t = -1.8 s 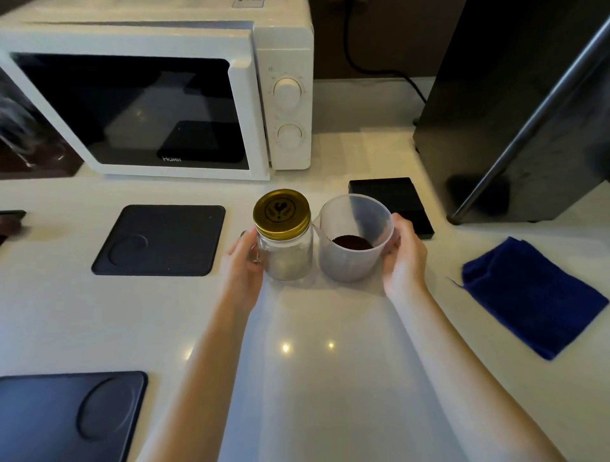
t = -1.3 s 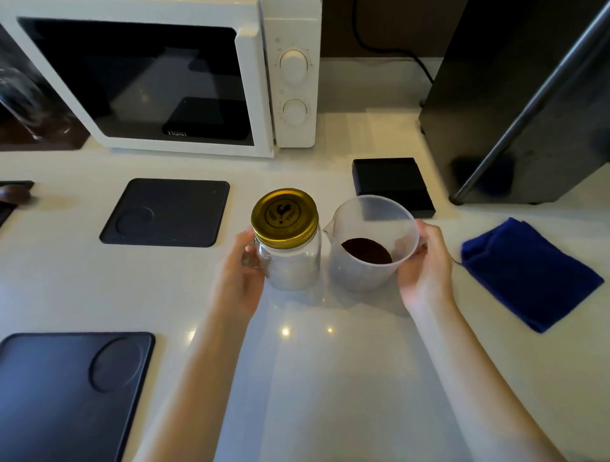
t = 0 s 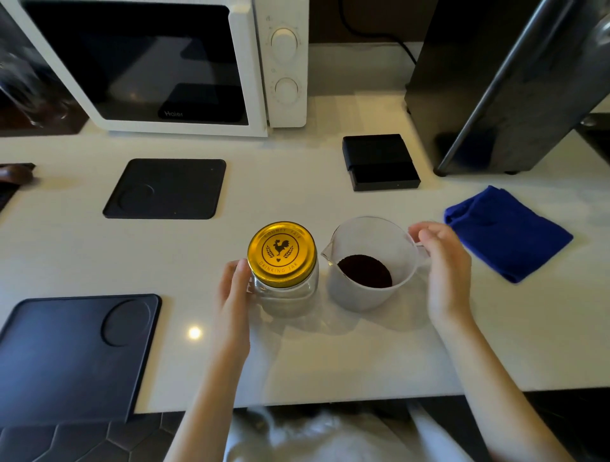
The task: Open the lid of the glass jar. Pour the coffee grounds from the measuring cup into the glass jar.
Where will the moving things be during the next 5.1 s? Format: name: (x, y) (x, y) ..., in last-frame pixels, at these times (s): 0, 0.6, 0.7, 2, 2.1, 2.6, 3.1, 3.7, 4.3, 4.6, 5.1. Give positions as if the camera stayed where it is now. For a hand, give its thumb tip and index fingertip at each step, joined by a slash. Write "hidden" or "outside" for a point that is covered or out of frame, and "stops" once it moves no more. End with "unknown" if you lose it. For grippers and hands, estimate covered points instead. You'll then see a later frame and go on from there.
glass jar with handle: (285, 283) (283, 288) (282, 286) (286, 271) (286, 272) (285, 270) (286, 270) (298, 266) (321, 260) (325, 257) (326, 255)
gold metal jar lid: (282, 252) (279, 254) (279, 253) (336, 218) (334, 219) (334, 219) (334, 219) (334, 219) hidden hidden hidden
translucent plastic measuring cup: (370, 263) (372, 253) (372, 253) (372, 253) (372, 253) (373, 259) (371, 261) (383, 247) (405, 185) (400, 184) (384, 185)
left hand: (247, 261)/(262, 268) (299, 312)/(243, 245) (300, 313)/(244, 247) (304, 314)/(248, 248) (303, 315)/(247, 250) (304, 316)/(247, 250) (239, 250)/(254, 267) (271, 243)/(257, 282) (302, 226)/(287, 271) (308, 225)/(294, 267) (310, 222)/(297, 263)
right hand: (418, 232)/(409, 232) (276, 291)/(271, 222) (276, 290)/(268, 221) (335, 239)/(328, 198) (338, 235)/(332, 188) (422, 236)/(409, 243) (413, 237)/(408, 250) (415, 220)/(410, 222) (421, 129)/(418, 140) (397, 125)/(399, 139) (373, 133)/(382, 144)

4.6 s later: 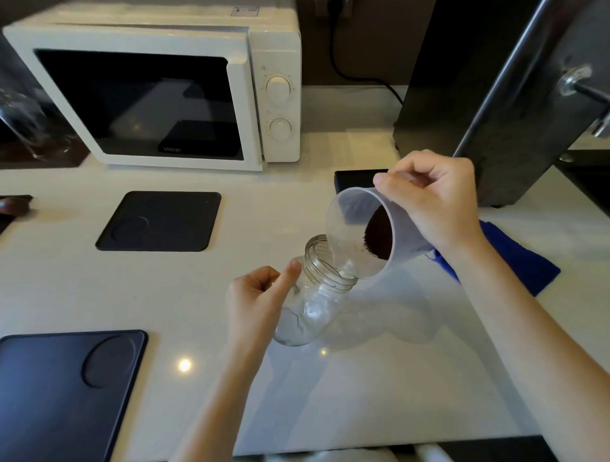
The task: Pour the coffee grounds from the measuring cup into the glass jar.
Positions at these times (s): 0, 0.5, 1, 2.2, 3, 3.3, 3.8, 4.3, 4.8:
glass jar with handle: (314, 293) (315, 291) (313, 287) (313, 279) stops
translucent plastic measuring cup: (378, 231) (366, 228) (354, 222) (345, 210) (346, 206) stops
left hand: (297, 261)/(282, 304) (299, 258)/(285, 300) (297, 254)/(280, 295) (297, 247)/(278, 286) stops
right hand: (378, 170)/(382, 182) (357, 175)/(366, 185) (339, 176)/(353, 184) (321, 175)/(340, 181) (319, 177)/(336, 183) (317, 177)/(336, 184) (317, 178)/(335, 184) (312, 177)/(330, 185) (308, 181)/(328, 187)

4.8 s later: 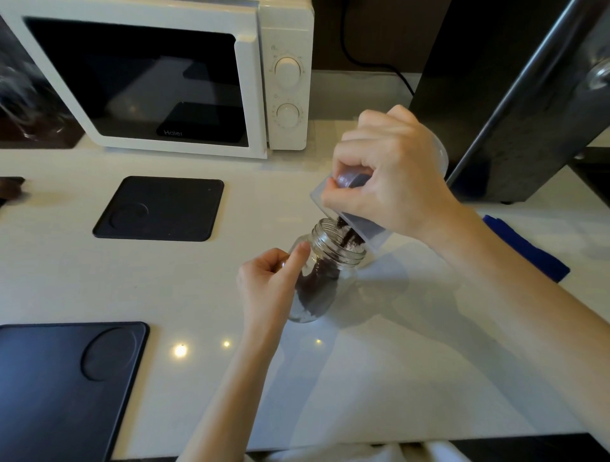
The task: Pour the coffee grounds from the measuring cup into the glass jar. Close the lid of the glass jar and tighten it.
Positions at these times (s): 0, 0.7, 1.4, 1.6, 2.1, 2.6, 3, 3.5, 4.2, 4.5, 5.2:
glass jar with handle: (322, 271) (322, 271) (321, 272) (321, 272) (322, 274) (322, 275) (324, 274) (316, 278) (289, 282) stops
translucent plastic measuring cup: (371, 201) (369, 200) (367, 200) (366, 199) (366, 199) (367, 201) (369, 201) (373, 216) (373, 277) (370, 283) (371, 285)
left hand: (305, 241)/(293, 281) (303, 243)/(291, 282) (303, 242)/(292, 281) (303, 242)/(290, 282) (305, 243)/(290, 282) (306, 245)/(294, 281) (306, 246)/(294, 281) (291, 254)/(273, 294) (256, 271)/(251, 299) (253, 269)/(249, 297) (296, 334)/(242, 277)
right hand: (326, 173)/(347, 179) (323, 171)/(342, 178) (324, 173)/(343, 183) (324, 175)/(343, 188) (319, 179)/(336, 190) (324, 182)/(338, 194) (325, 181)/(344, 196) (384, 165)/(392, 177) (400, 258)/(407, 265) (397, 262)/(401, 264) (348, 257)/(340, 213)

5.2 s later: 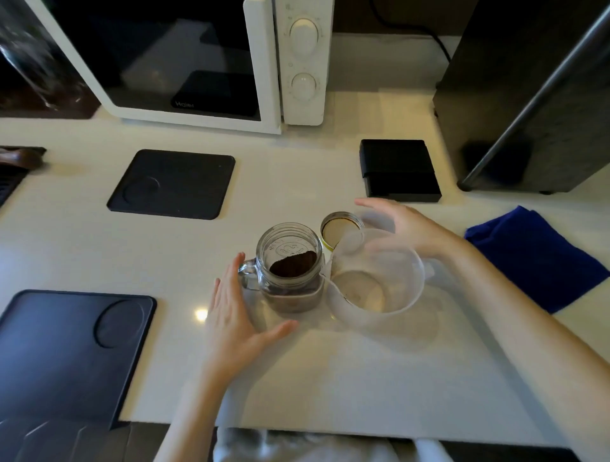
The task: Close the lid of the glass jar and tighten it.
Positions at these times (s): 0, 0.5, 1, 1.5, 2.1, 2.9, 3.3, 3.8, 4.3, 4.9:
glass jar with handle: (290, 268) (293, 268) (295, 267) (287, 268) (284, 278) (286, 282) stops
gold metal jar lid: (342, 231) (346, 222) (346, 212) (322, 222) (282, 253) (283, 254) (278, 256) (285, 254) stops
left hand: (296, 321)/(247, 260) (293, 316)/(257, 271) (297, 318)/(260, 270) (307, 297)/(278, 231) (307, 295)/(272, 231) (306, 294)/(276, 230) (305, 293)/(277, 234) stops
right hand: (357, 245)/(353, 197) (346, 240)/(338, 195) (353, 248)/(318, 181) (330, 260)/(288, 189) (280, 288)/(250, 230) (275, 286)/(257, 225) (246, 269)/(322, 231) (282, 289)/(265, 210) (270, 281)/(273, 221) (284, 296)/(273, 209)

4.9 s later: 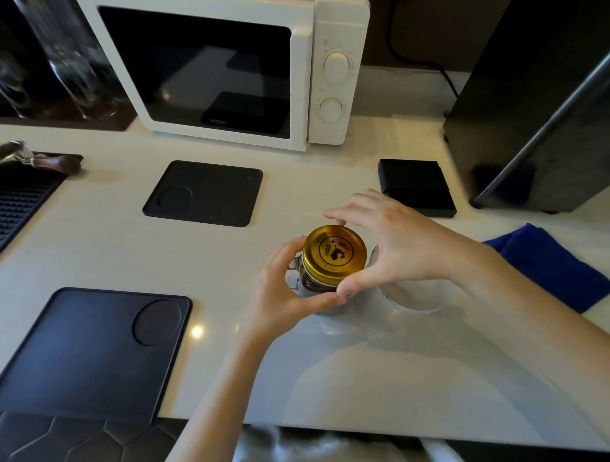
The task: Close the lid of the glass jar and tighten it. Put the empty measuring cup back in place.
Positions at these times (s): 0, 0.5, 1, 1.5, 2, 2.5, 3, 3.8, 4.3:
glass jar with handle: (330, 282) (328, 278) (325, 232) (322, 200) stops
gold metal jar lid: (335, 253) (334, 251) (329, 201) (325, 169) stops
translucent plastic measuring cup: (411, 285) (411, 285) (411, 285) (411, 285) (411, 285) (411, 285) (402, 282) (386, 200) (387, 200)
left hand: (350, 294)/(327, 236) (349, 290)/(332, 237) (340, 237)/(326, 199) (333, 200)/(318, 169) (333, 201)/(303, 156) (318, 268)/(293, 234) stops
right hand: (333, 292)/(318, 215) (319, 283)/(323, 222) (312, 225)/(319, 181) (312, 187)/(315, 151) (337, 167)/(341, 133) (468, 250)/(452, 251) (446, 258)/(439, 275) (424, 189)/(421, 198) (426, 186)/(419, 197)

